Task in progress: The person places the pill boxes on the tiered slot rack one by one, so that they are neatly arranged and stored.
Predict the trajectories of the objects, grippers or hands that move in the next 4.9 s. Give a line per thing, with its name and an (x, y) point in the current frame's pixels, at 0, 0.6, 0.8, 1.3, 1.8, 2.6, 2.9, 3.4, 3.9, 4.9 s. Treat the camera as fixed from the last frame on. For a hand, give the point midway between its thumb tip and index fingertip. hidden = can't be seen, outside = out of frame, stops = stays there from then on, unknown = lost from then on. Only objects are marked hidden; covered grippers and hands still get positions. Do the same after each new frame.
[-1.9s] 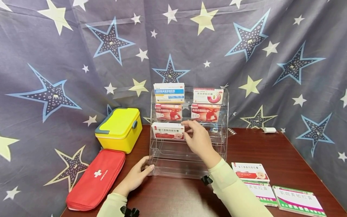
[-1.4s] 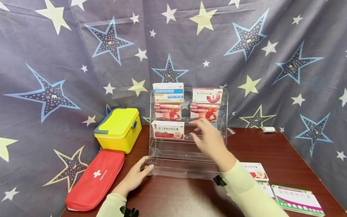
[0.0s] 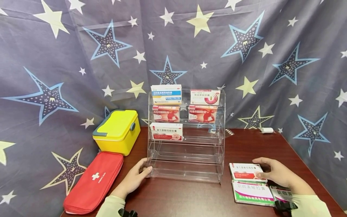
white and red pill box: (248, 172) (248, 171) (248, 170) (256, 144) (242, 115) (208, 120) (202, 129) stops
right hand: (249, 167) (251, 168) (252, 166) (267, 147) (260, 122) (221, 124) (214, 126) (211, 129) (211, 128) (221, 129)

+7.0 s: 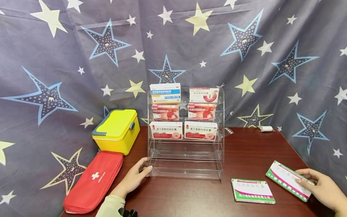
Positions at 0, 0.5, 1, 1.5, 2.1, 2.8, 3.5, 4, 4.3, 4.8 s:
white and green pill box: (290, 181) (286, 164) (244, 134) (178, 143) (166, 149) stops
right hand: (290, 174) (292, 166) (253, 137) (184, 140) (170, 145) (170, 146) (188, 147) (240, 161) (251, 170) (257, 184)

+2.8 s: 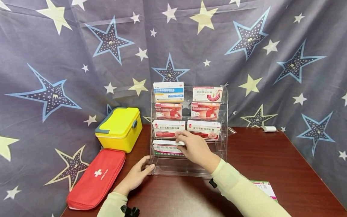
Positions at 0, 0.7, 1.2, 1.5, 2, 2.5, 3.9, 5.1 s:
white and green pill box: (264, 190) (264, 190) (264, 190) (264, 190) (257, 192) (258, 190) (246, 129) hidden
right hand: (173, 145) (191, 146) (243, 162) (254, 171) (261, 185) (263, 185) (260, 134) unknown

